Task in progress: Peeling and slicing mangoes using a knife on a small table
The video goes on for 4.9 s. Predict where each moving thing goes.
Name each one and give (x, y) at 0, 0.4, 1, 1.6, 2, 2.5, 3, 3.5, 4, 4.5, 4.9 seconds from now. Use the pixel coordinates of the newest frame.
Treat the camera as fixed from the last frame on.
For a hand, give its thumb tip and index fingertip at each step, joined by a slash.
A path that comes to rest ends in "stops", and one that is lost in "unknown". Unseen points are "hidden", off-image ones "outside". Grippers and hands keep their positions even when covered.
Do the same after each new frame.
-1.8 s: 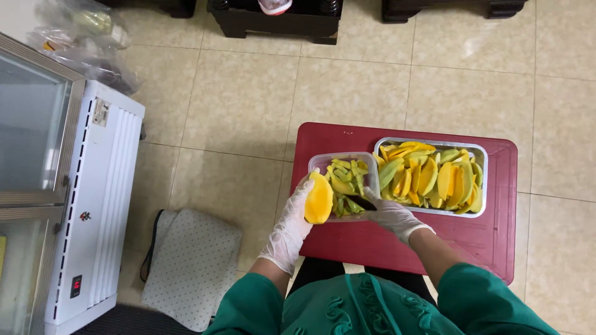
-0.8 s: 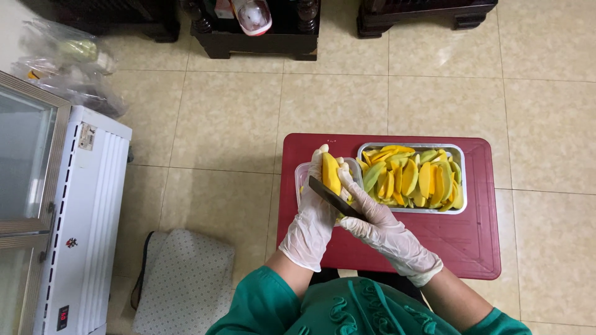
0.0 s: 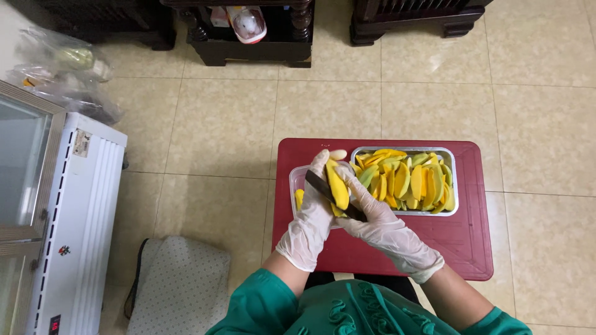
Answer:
dark-bladed knife: (333, 195) (327, 180) (323, 176) (327, 171) (323, 183) (315, 188) (322, 188) (342, 201) (331, 226) (334, 222) (334, 221)
peeled mango piece: (337, 187) (342, 194) (338, 195) (333, 204) (333, 211) (330, 216) (328, 212) (303, 205) (310, 189) (313, 186) (312, 185)
left hand: (323, 152)/(342, 153) (328, 156)/(342, 163) (306, 165)/(340, 154) (344, 163)/(349, 161) (355, 200)/(346, 187) (345, 202)/(336, 197) (333, 191)/(329, 195) (293, 186)/(298, 175) (293, 165)/(308, 155) (297, 158)/(309, 149) (296, 159)/(306, 147)
right hand: (335, 215)/(337, 179) (345, 167)/(337, 175) (335, 177)/(333, 169) (333, 202)/(340, 165) (338, 214)/(337, 174) (320, 193)/(332, 189) (337, 207)/(335, 187) (352, 217)/(350, 194) (340, 231)/(339, 196) (340, 243)/(340, 197) (346, 240)/(343, 196)

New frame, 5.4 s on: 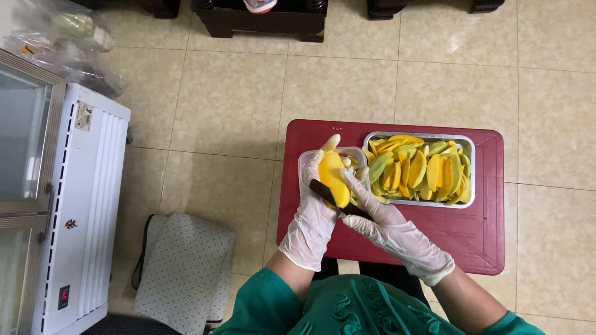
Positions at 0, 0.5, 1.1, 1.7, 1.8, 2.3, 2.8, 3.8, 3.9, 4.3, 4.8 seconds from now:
dark-bladed knife: (339, 202) (330, 190) (328, 188) (332, 188) (336, 181) (338, 176) (330, 182) (337, 179) (338, 180) (336, 185) (356, 180)
peeled mango piece: (333, 179) (337, 183) (339, 191) (343, 195) (350, 202) (350, 196) (343, 189) (352, 200) (351, 201) (348, 206) (338, 203)
left hand: (322, 149)/(337, 136) (323, 154)/(342, 141) (326, 162)/(345, 152) (329, 165)/(348, 157) (327, 161)/(349, 154) (334, 173)/(347, 170) (354, 188)/(346, 178) (350, 198)/(351, 195) (349, 200)/(347, 198) (349, 196)/(354, 187) (341, 198)/(339, 179)
right hand: (347, 217)/(348, 171) (344, 211)/(349, 164) (342, 207)/(346, 167) (343, 209)/(343, 174) (343, 210)/(341, 175) (344, 184)/(361, 172) (358, 211)/(350, 170) (360, 207)/(354, 161) (362, 204)/(355, 167) (361, 204)/(359, 178) (366, 203)/(364, 155)

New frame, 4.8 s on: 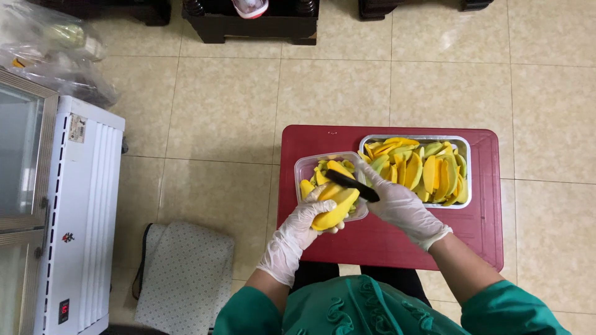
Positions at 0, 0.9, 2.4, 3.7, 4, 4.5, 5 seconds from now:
dark-bladed knife: (352, 185) (384, 218) (416, 211) (433, 227) (438, 231) (427, 226) (407, 200)
peeled mango piece: (335, 208) (358, 193) (385, 170) (398, 178) (399, 180) (405, 186) (414, 196)
left hand: (338, 204)/(336, 185) (357, 168)/(343, 161) (376, 143)/(381, 129) (387, 154)/(396, 141) (390, 149)/(400, 143) (395, 153)/(404, 145) (434, 188)/(421, 151)
right hand: (363, 208)/(359, 160) (362, 196)/(368, 169) (406, 220)/(403, 177) (426, 209)/(429, 163) (430, 202)/(422, 154) (417, 212)/(418, 165) (418, 185)/(412, 180)

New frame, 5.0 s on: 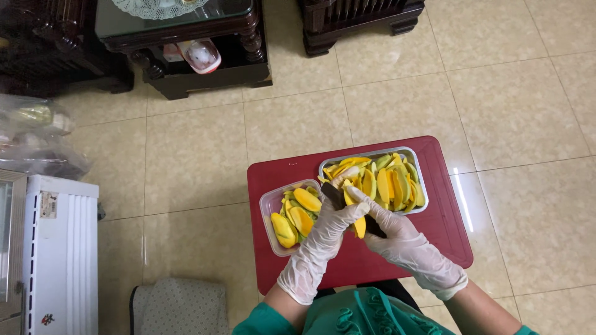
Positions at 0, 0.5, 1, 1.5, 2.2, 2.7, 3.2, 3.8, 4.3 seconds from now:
dark-bladed knife: (359, 215) (345, 206) (347, 213) (355, 215) (427, 208) (434, 220) (430, 217) (420, 225) (394, 246)
peeled mango piece: (356, 212) (352, 218) (353, 222) (365, 230) (344, 216) (345, 184) (347, 186) (348, 193) (348, 193)
left hand: (368, 202)/(354, 171) (374, 206)/(363, 180) (367, 236)/(364, 235) (373, 243)/(380, 232) (352, 220)/(356, 199) (351, 199)/(338, 173) (350, 201)/(338, 180) (343, 199)/(338, 174) (294, 227)/(288, 212)
right hand: (364, 200)/(360, 195) (355, 228)/(359, 184) (367, 241)/(358, 187) (376, 238)/(368, 201) (424, 229)/(423, 190) (430, 236)/(426, 210) (427, 232)/(420, 208) (413, 233)/(410, 211) (386, 241)/(379, 220)

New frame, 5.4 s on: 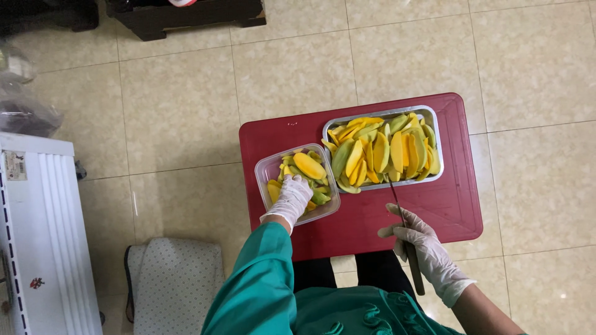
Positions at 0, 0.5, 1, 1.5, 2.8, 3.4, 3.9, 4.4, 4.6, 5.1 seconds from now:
dark-bladed knife: (405, 231) (403, 234) (394, 238) (397, 240) (390, 235) (353, 221) (381, 209) (382, 248) (402, 256) (392, 222)
broad yellow mango cheek: (275, 191) (275, 191) (275, 191) (275, 191) (291, 188) (326, 209) (358, 202) (336, 206) (333, 188) (371, 165)
orange oval mango slice: hidden (296, 173) (293, 184) (307, 194) stops
left hand: (303, 196)/(307, 193) (303, 182)/(295, 167) (300, 177)/(294, 168) (282, 174)/(283, 174) (297, 194)/(282, 168) (311, 199)/(306, 182) (288, 177)/(288, 169) (337, 184)/(339, 176) (312, 164)/(338, 160) (349, 142)/(360, 123)
right hand: (396, 227)/(389, 208) (391, 230)/(385, 207) (381, 235)/(374, 211) (388, 234)/(379, 214) (369, 221)/(365, 197) (331, 216)/(329, 195) (361, 208)/(362, 180) (360, 221)/(371, 183) (394, 231)/(390, 191) (400, 242)/(401, 191)

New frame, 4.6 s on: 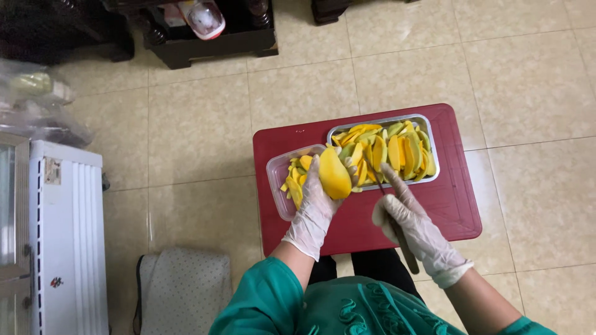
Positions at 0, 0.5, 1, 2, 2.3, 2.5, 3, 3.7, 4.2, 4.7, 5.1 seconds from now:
dark-bladed knife: (393, 221) (383, 190) (396, 179) (388, 171) (391, 160) (381, 165) (377, 170) (419, 181) (453, 184) (462, 188) (459, 202)
broad yellow mango cheek: (334, 173) (363, 147) (388, 157) (398, 179) (404, 172) (393, 183) (389, 199) (380, 215) (364, 164) (383, 113) (397, 130)
left hand: (316, 154)/(339, 152) (347, 129)/(356, 115) (375, 132)/(384, 131) (401, 143)/(403, 144) (403, 161)/(399, 132) (415, 168)/(405, 148) (421, 187)/(411, 166) (397, 216)/(400, 197) (373, 160)/(378, 149) (387, 118)/(391, 107) (393, 127)/(399, 122)
right hand: (385, 198)/(382, 168) (390, 204)/(391, 166) (399, 193)/(410, 156) (401, 161)/(388, 161) (393, 185)/(414, 140) (392, 196)/(407, 151) (388, 199)/(391, 154) (420, 203)/(423, 173) (454, 206)/(452, 181) (461, 206)/(459, 186) (457, 220)/(457, 201)

